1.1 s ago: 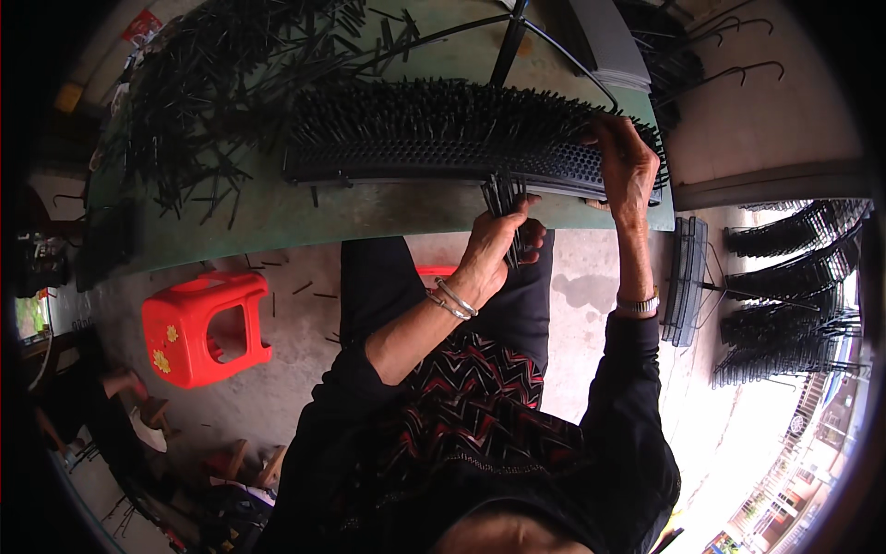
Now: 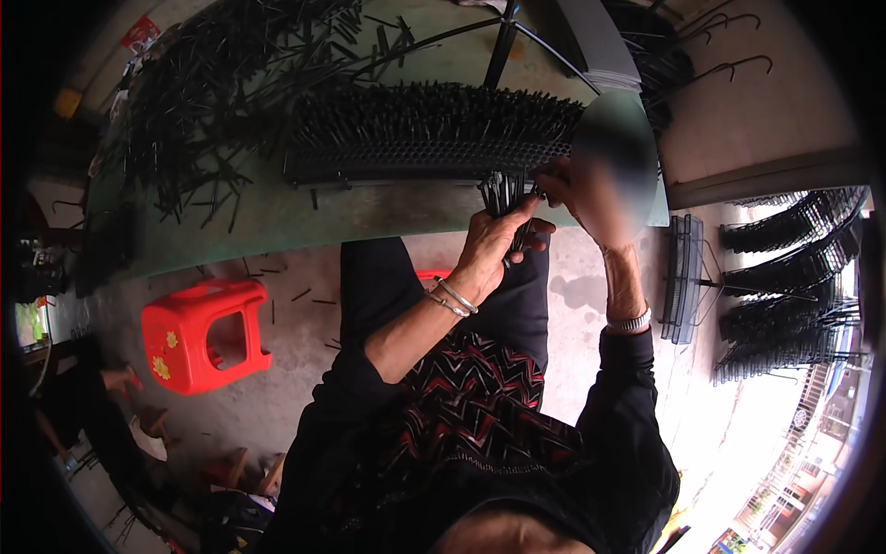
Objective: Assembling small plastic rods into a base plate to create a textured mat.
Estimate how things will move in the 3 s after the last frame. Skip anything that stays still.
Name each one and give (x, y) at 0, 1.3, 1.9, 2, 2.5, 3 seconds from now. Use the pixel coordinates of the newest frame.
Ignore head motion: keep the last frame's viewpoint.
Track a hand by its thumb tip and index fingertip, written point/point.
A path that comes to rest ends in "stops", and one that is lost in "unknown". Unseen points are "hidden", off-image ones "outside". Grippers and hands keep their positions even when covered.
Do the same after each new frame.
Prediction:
right hand: (543, 182)/(537, 177) (593, 132)/(591, 123) (583, 132)/(585, 121) (578, 135)/(581, 123) (602, 154)/(601, 150) (603, 129)/(605, 125)

